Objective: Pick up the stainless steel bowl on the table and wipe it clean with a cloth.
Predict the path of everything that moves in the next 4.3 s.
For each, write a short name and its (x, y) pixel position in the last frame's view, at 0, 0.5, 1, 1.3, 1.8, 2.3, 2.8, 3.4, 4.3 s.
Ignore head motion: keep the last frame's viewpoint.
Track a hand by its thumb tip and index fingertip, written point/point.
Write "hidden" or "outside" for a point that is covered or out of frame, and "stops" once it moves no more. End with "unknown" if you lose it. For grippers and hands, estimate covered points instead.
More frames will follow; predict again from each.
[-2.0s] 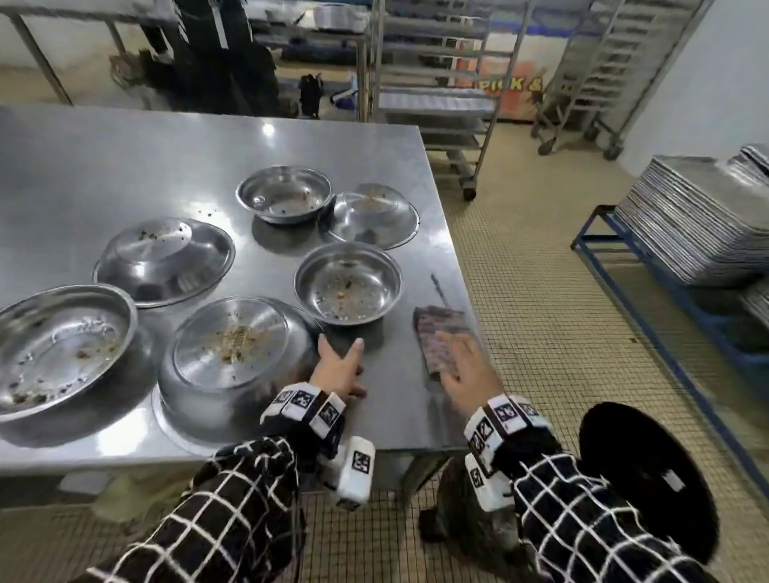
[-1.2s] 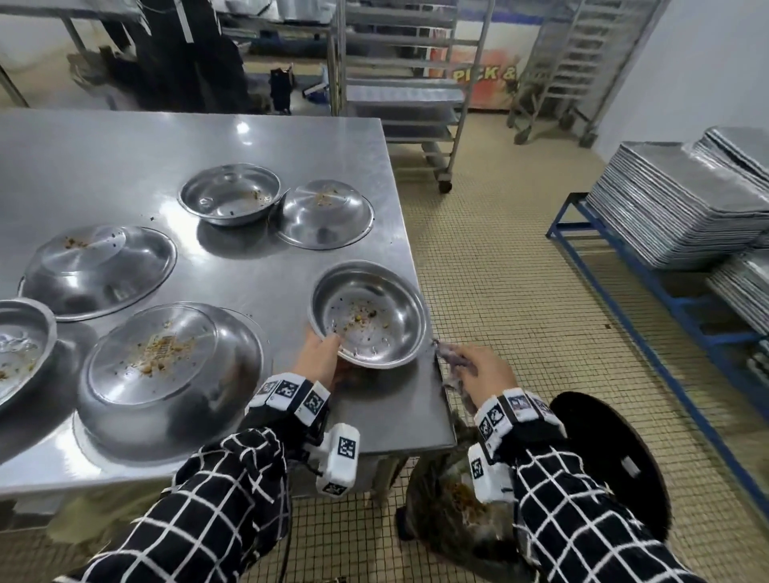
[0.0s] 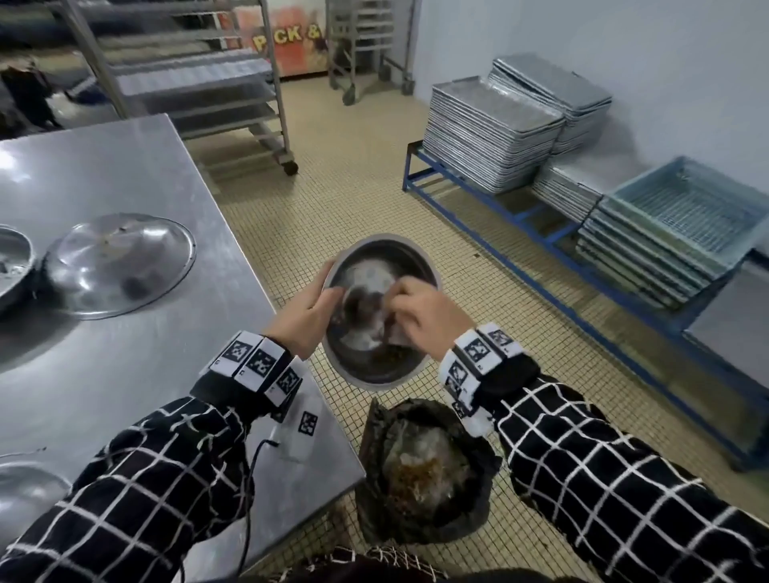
small stainless steel bowl: (380, 313) (426, 273) (441, 266) (450, 267) (438, 259) (441, 240) (427, 216) (455, 204) (456, 236)
grayish-pink cloth: (387, 320) (418, 284) (452, 272) (429, 245) (441, 313) (437, 214) (427, 291) (422, 255) (503, 177)
left hand: (342, 279)/(353, 253) (389, 261)/(398, 216) (402, 260)/(415, 217) (423, 242)/(426, 208) (404, 243)/(416, 204) (395, 223)/(405, 185) (384, 211)/(384, 170) (410, 190)/(419, 151) (414, 219)/(416, 185)
right hand: (395, 316)/(382, 307) (431, 305)/(414, 287) (463, 273)/(451, 259) (436, 264)/(414, 253) (434, 315)/(417, 310) (462, 235)/(446, 219) (442, 286)/(430, 292) (438, 289)/(417, 254) (488, 214)/(507, 167)

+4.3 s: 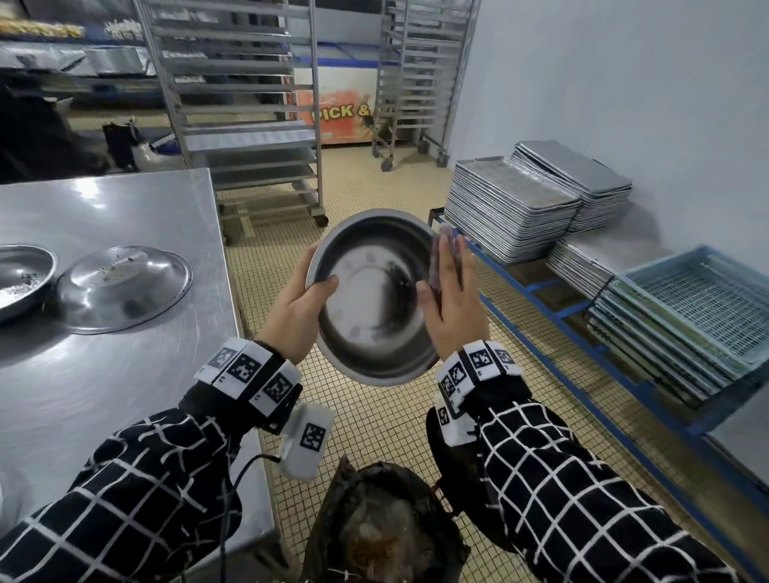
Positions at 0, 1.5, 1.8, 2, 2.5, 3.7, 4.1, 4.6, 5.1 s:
small stainless steel bowl: (379, 297) (348, 312) (359, 290) (359, 293) (365, 327) (333, 294) (340, 290) (348, 325) (356, 302)
grayish-pink cloth: (440, 249) (351, 360) (314, 339) (361, 326) (424, 279) (333, 343) (324, 338) (397, 281) (432, 298)
left hand: (337, 277)/(344, 248) (307, 283)/(310, 267) (313, 265)/(321, 248) (316, 261)/(326, 250) (319, 279)/(335, 283) (277, 264)/(293, 251) (291, 255)/(306, 236) (303, 282)/(321, 286) (320, 319)/(310, 276)
right hand: (422, 280)/(445, 240) (358, 365)/(347, 342) (319, 362)/(310, 328) (365, 349)/(362, 317) (412, 290)/(414, 279) (327, 368)/(319, 346) (326, 365)/(309, 339) (388, 307)/(399, 265) (419, 302)/(418, 298)

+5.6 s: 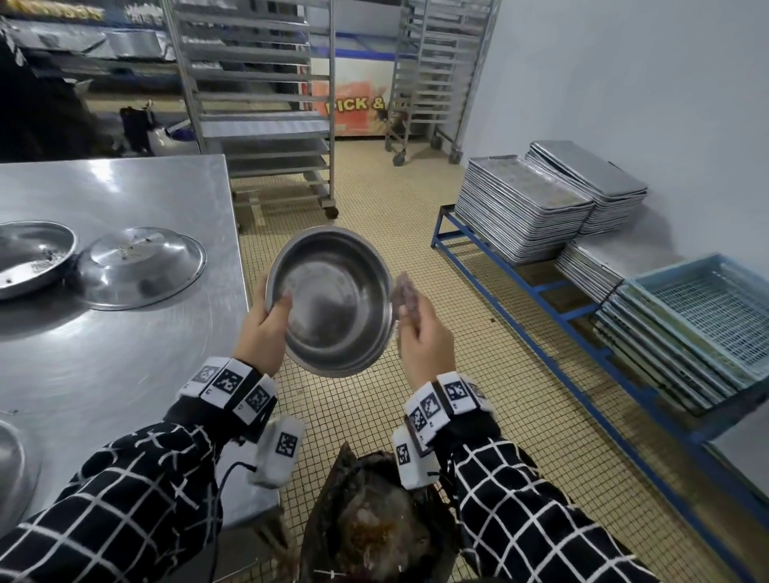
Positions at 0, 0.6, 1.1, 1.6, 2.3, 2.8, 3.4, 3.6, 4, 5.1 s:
small stainless steel bowl: (330, 301) (345, 297) (352, 324) (363, 325) (364, 323) (359, 310) (362, 259) (350, 301) (350, 250) (318, 285)
grayish-pink cloth: (405, 297) (353, 320) (389, 315) (417, 282) (428, 273) (432, 272) (446, 254) (423, 256) (435, 262) (382, 349)
left hand: (292, 286)/(292, 268) (303, 264)/(314, 248) (315, 284)/(328, 274) (312, 285)/(335, 284) (308, 282)/(328, 298) (312, 278)/(321, 286) (308, 257)/(317, 261) (291, 263)/(320, 272) (295, 268)/(299, 258) (269, 289)/(254, 271)
right hand: (392, 311)/(389, 295) (344, 341)/(332, 325) (379, 345)/(378, 311) (412, 296)/(414, 280) (422, 279)/(416, 277) (424, 277)/(417, 276) (431, 257)/(427, 249) (416, 264)/(408, 261) (422, 263)/(420, 263) (389, 313)/(378, 328)

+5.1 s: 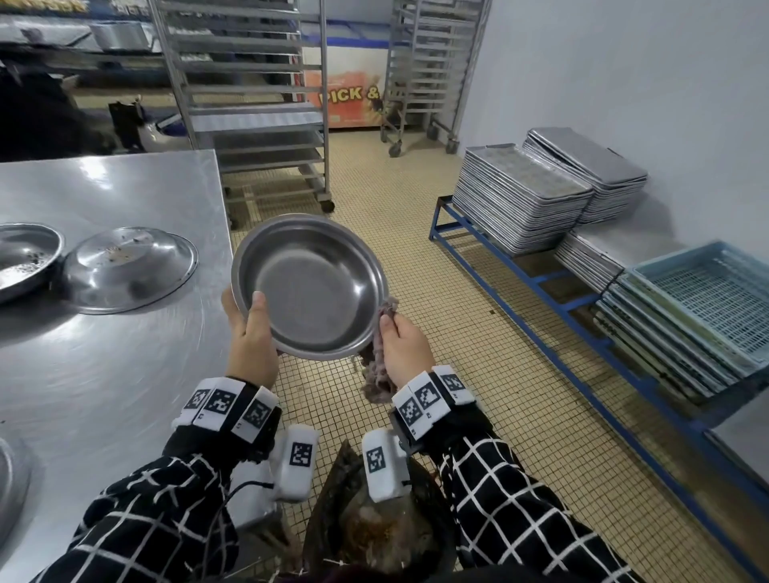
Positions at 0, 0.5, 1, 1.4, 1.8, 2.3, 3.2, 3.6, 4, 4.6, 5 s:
small stainless steel bowl: (310, 286) (317, 297) (358, 325) (356, 303) (372, 302) (374, 310) (360, 329) (353, 341) (356, 324) (374, 337) (379, 352)
grayish-pink cloth: (379, 351) (329, 345) (409, 281) (403, 295) (415, 255) (410, 242) (433, 312) (369, 279) (396, 285) (440, 337) (416, 290)
left hand: (258, 292)/(243, 273) (262, 281)/(247, 262) (312, 287)/(315, 310) (301, 272)/(324, 283) (325, 274)/(347, 282) (332, 282)/(353, 290) (318, 294)/(332, 311) (330, 291)/(338, 312) (325, 283)/(332, 304) (316, 301)/(331, 313) (346, 308)/(353, 327)
right hand: (385, 313)/(373, 329) (340, 360)/(334, 337) (415, 285)/(402, 291) (402, 310)/(407, 278) (413, 276)/(426, 241) (392, 277)/(402, 242) (443, 298)/(441, 298) (370, 310)/(372, 284) (397, 310)/(396, 280) (444, 306)/(424, 312) (430, 293)/(419, 295)

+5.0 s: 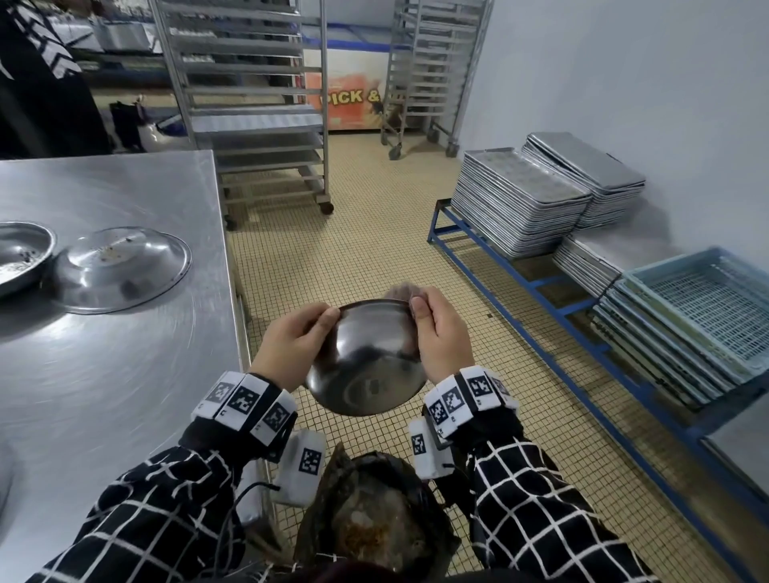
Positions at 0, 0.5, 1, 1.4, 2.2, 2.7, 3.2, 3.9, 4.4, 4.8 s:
small stainless steel bowl: (367, 356) (343, 340) (336, 347) (347, 353) (323, 350) (320, 346) (357, 334) (343, 349) (352, 330) (359, 313)
grayish-pink cloth: (405, 293) (373, 281) (373, 275) (364, 277) (346, 281) (358, 275) (436, 313) (358, 282) (389, 263) (430, 345)
left hand: (334, 310)/(340, 330) (310, 284)/(321, 308) (318, 296)/(324, 319) (288, 303)/(305, 318) (298, 296)/(312, 315) (308, 295)/(318, 315) (294, 297)/(312, 307) (320, 287)/(339, 308) (320, 281)/(337, 307) (290, 276)/(312, 312)
right hand: (419, 296)/(408, 298) (381, 301)/(382, 282) (360, 316)/(367, 282) (423, 318)/(400, 331) (340, 312)/(346, 294) (343, 311)/(354, 281) (437, 310)/(420, 309) (360, 317)/(365, 293) (379, 303)/(392, 275) (456, 298)/(408, 313)

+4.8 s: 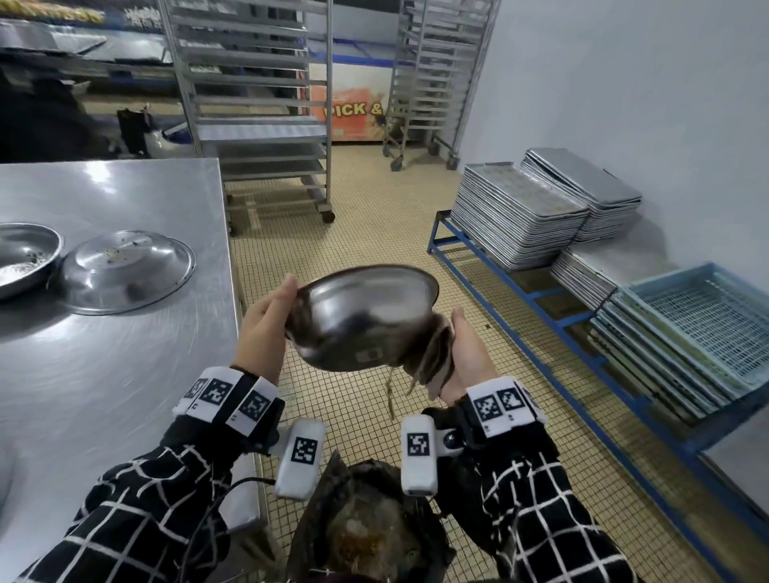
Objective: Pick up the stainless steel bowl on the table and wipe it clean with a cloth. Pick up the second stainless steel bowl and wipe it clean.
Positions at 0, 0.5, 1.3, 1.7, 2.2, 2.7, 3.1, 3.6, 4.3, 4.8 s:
small stainless steel bowl: (362, 317) (233, 353) (103, 381) (95, 372) stops
grayish-pink cloth: (430, 351) (315, 379) (181, 347) (180, 337) outside outside outside outside (446, 360) (396, 335)
wide stainless steel bowl: hidden hidden outside outside outside outside outside outside (349, 335) (362, 360)
left hand: (296, 280)/(316, 315) (143, 375)/(146, 348) (32, 416)/(12, 412) (15, 426)/outside outside outside outside outside (285, 328)/(294, 326) (311, 326)/(302, 306)
right hand: (456, 306)/(409, 319) (289, 348)/(286, 352) (162, 360)/(174, 351) (147, 353)/(167, 332) outside outside outside outside (428, 360)/(427, 356) (396, 344)/(398, 316)

